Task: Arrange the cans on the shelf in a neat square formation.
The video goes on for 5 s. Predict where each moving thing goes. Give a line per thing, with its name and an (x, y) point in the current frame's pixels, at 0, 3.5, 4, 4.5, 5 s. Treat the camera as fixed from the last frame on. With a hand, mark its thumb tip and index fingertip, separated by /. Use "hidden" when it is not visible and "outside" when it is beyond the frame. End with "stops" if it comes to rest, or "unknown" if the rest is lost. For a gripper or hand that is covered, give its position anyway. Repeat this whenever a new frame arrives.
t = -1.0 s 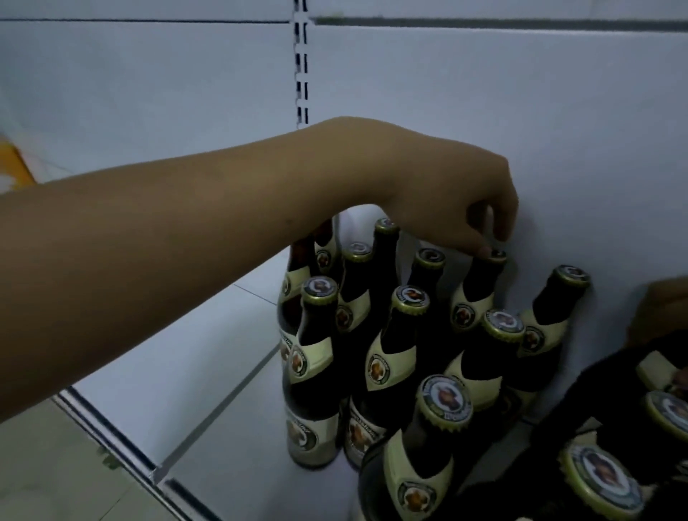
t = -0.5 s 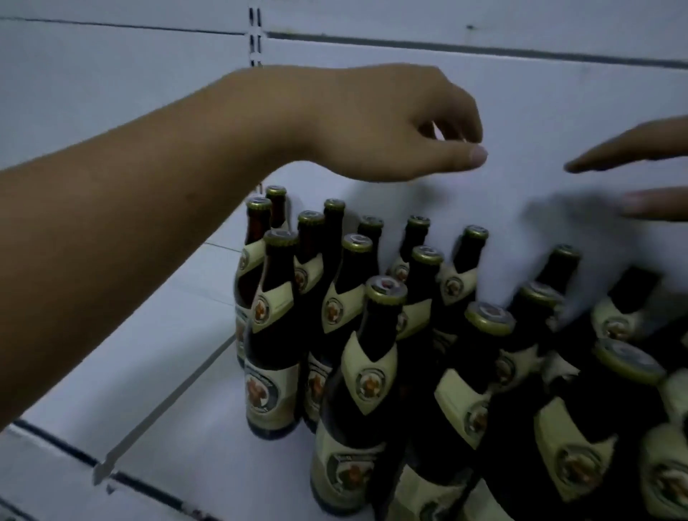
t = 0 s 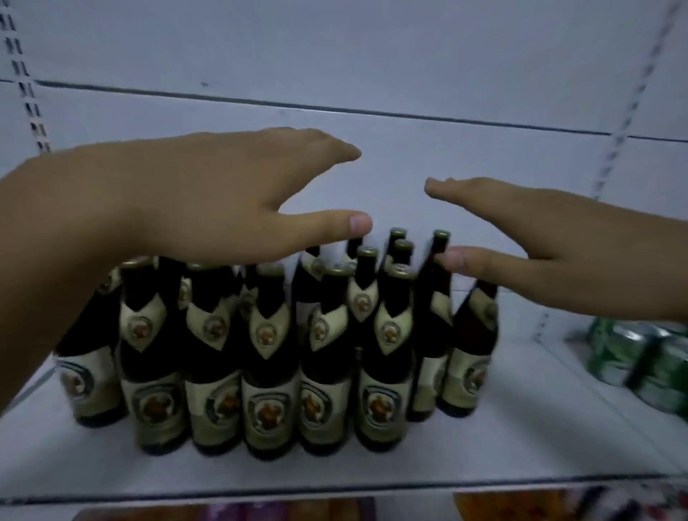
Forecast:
left hand: (367, 213)/(369, 143) outside unknown
right hand: (428, 252)/(420, 185) outside outside outside outside

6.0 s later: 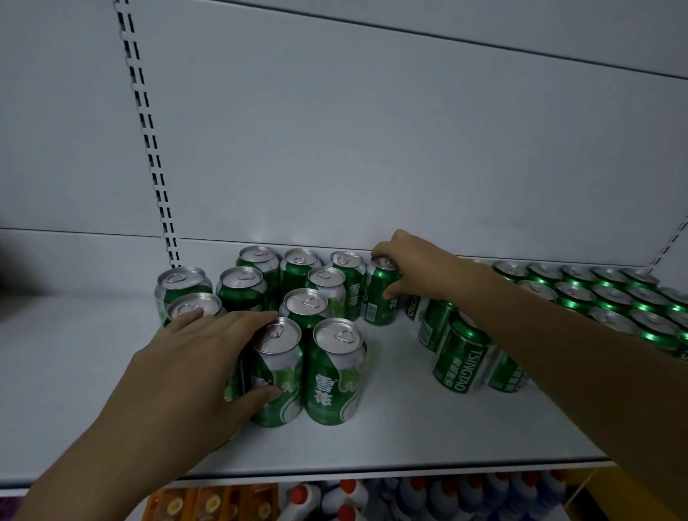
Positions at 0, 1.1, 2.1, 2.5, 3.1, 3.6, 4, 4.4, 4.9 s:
green Snow beer can: (333, 372) (333, 372) (332, 371) (371, 349) (370, 343) (364, 343) stops
green Snow beer can: (382, 290) (367, 313) (358, 295) stops
green Snow beer can: (275, 372) (277, 372) (276, 373) (276, 373) (277, 373) (278, 374) (281, 374) (287, 375) (297, 360)
green Snow beer can: (327, 289) (327, 289) (327, 289) (327, 289) (327, 289) (327, 289) (327, 289) (315, 279) (307, 267)
left hand: (269, 412)/(267, 325) (272, 413)/(268, 327) (272, 414)/(270, 327) (272, 417)/(271, 328) (272, 410)/(272, 324) (274, 414)/(276, 328) (270, 418)/(276, 328) (302, 380)/(315, 303) (301, 361)/(304, 298)
right hand: (383, 298)/(373, 257) (370, 324)/(350, 274) (325, 433)/(331, 318) (355, 374)/(381, 310) (335, 371)/(368, 291) (332, 364)/(368, 293) (354, 301)/(376, 254) (316, 304)/(309, 269) (315, 277)/(305, 255)

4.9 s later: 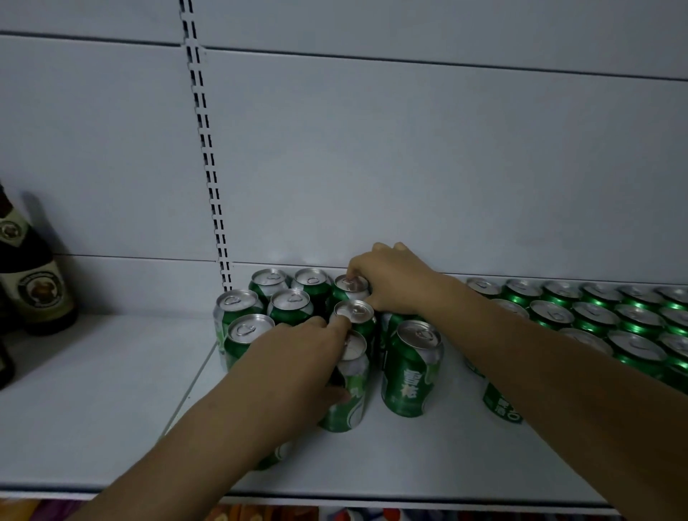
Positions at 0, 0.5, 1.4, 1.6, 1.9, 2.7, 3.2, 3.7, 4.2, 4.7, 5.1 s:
green Snow beer can: (345, 382) (362, 374) stops
green Snow beer can: (274, 453) (274, 453) (274, 453) (261, 406) (265, 407) (270, 400) (240, 380) (254, 383) (262, 370) (255, 374) (250, 372)
green Snow beer can: (249, 335) (249, 335) (249, 335) (249, 335) (260, 334) (301, 360) (306, 364) stops
green Snow beer can: (237, 310) (237, 310) (237, 310) (237, 310) (237, 310) (237, 310) (232, 313) (251, 311) (263, 309) stops
green Snow beer can: (290, 307) (290, 307) (290, 307) (290, 307) (290, 307) (276, 311) (288, 315) (313, 307) stops
left hand: (350, 384)/(351, 321) (365, 379)/(364, 311) (272, 432)/(257, 300) (298, 483)/(246, 319) (296, 452)/(258, 332) (283, 438)/(271, 364) (257, 427)/(210, 310) (268, 415)/(248, 314) (289, 394)/(264, 312) (205, 287)/(255, 296) (215, 288)/(276, 300)
right hand: (359, 299)/(348, 277) (364, 281)/(356, 260) (363, 278)/(357, 268) (313, 288)/(302, 270) (314, 306)/(292, 279) (269, 313)/(263, 302) (287, 304)/(269, 302) (287, 262)/(280, 260) (268, 269)/(264, 265) (442, 281)/(429, 282) (450, 295)/(401, 293)

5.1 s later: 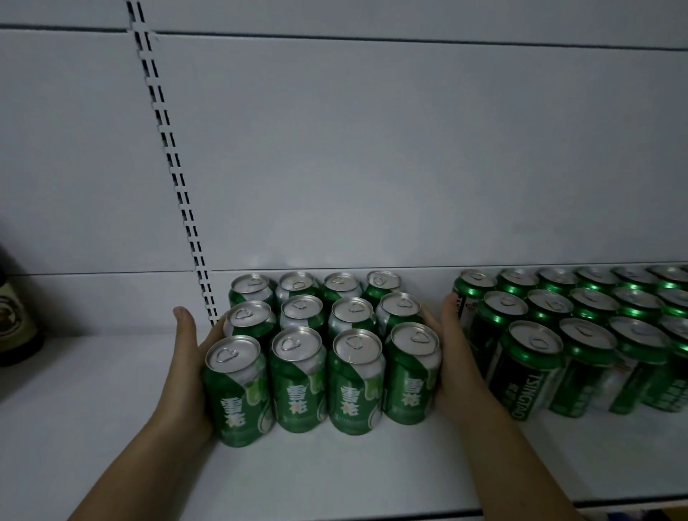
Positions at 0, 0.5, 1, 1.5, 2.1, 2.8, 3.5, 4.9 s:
left hand: (190, 306)/(260, 311) (192, 304)/(258, 309) (308, 426)/(210, 318) (299, 432)/(195, 315) (301, 430)/(209, 321) (296, 429)/(209, 323) (193, 299)/(261, 303) (190, 307)/(261, 312)
right hand: (446, 292)/(394, 293) (448, 294)/(401, 294) (363, 432)/(428, 317) (378, 418)/(436, 319) (371, 421)/(417, 325) (372, 425)/(413, 326) (442, 292)/(396, 302) (444, 301)/(392, 303)

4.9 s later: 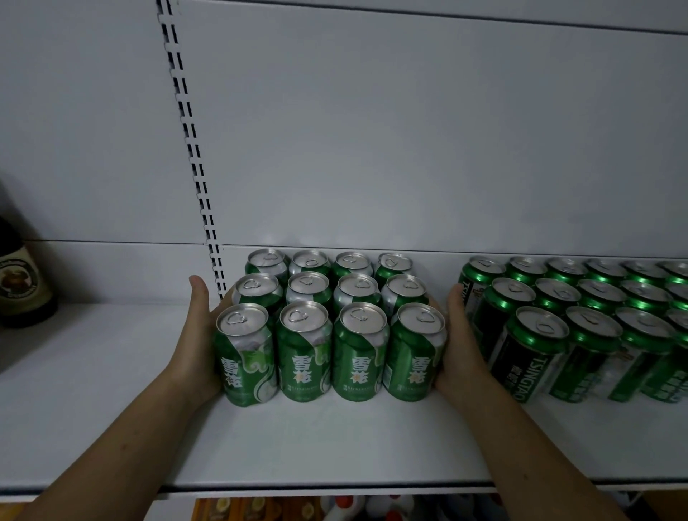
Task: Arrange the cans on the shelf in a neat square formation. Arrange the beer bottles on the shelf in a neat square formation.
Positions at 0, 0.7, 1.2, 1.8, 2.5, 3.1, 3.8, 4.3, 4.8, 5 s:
green Snow beer can: (258, 292) (258, 291) (254, 308) stops
green Snow beer can: (267, 263) (267, 262) (265, 278) stops
brown Franziskaner beer bottle: hidden hidden outside outside outside outside outside (34, 281) (115, 253) (121, 248)
brown Franziskaner beer bottle: (15, 271) (15, 271) (15, 271) (15, 271) (15, 271) (15, 271) outside (116, 260) (171, 257) (175, 251)
left hand: (203, 276)/(271, 287) (190, 273)/(242, 281) (176, 290)/(230, 287) (146, 334)/(160, 306) outside outside outside (52, 344)/(38, 289) (131, 306)/(125, 260) (140, 306)/(128, 257)
right hand: (452, 284)/(400, 285) (459, 284)/(406, 278) (479, 290)/(435, 279) (457, 301)/(464, 246) outside outside/(13, 219) outside (69, 276)/(102, 246) (143, 281)/(170, 248) (147, 276)/(173, 247)

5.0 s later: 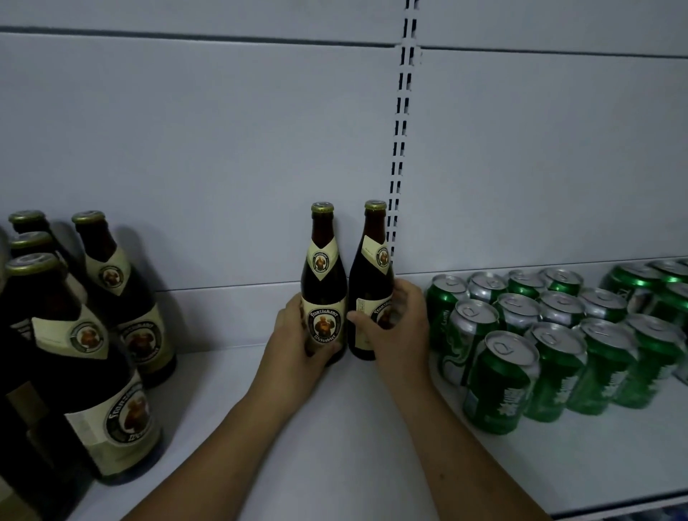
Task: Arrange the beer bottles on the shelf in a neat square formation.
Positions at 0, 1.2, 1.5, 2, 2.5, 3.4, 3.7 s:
brown Franziskaner beer bottle: (323, 288) (301, 299) stops
brown Franziskaner beer bottle: (372, 286) (350, 297) stops
brown Franziskaner beer bottle: (91, 381) (91, 381) (99, 361) (140, 381) (312, 334) (331, 319) (329, 316)
brown Franziskaner beer bottle: (124, 306) (124, 306) (117, 279) (192, 317) (375, 328) (385, 311) (384, 311)
left hand: (339, 344)/(318, 296) (106, 385)/(61, 336) (136, 369)/(4, 278) (169, 386)/(57, 301) (335, 348)/(299, 265) (345, 363)/(327, 300) (342, 358)/(326, 295)
right hand: (349, 313)/(384, 282) (148, 314)/(169, 261) (105, 329)/(115, 288) (190, 346)/(184, 286) (372, 354)/(385, 287) (368, 347)/(390, 291) (367, 348)/(387, 293)

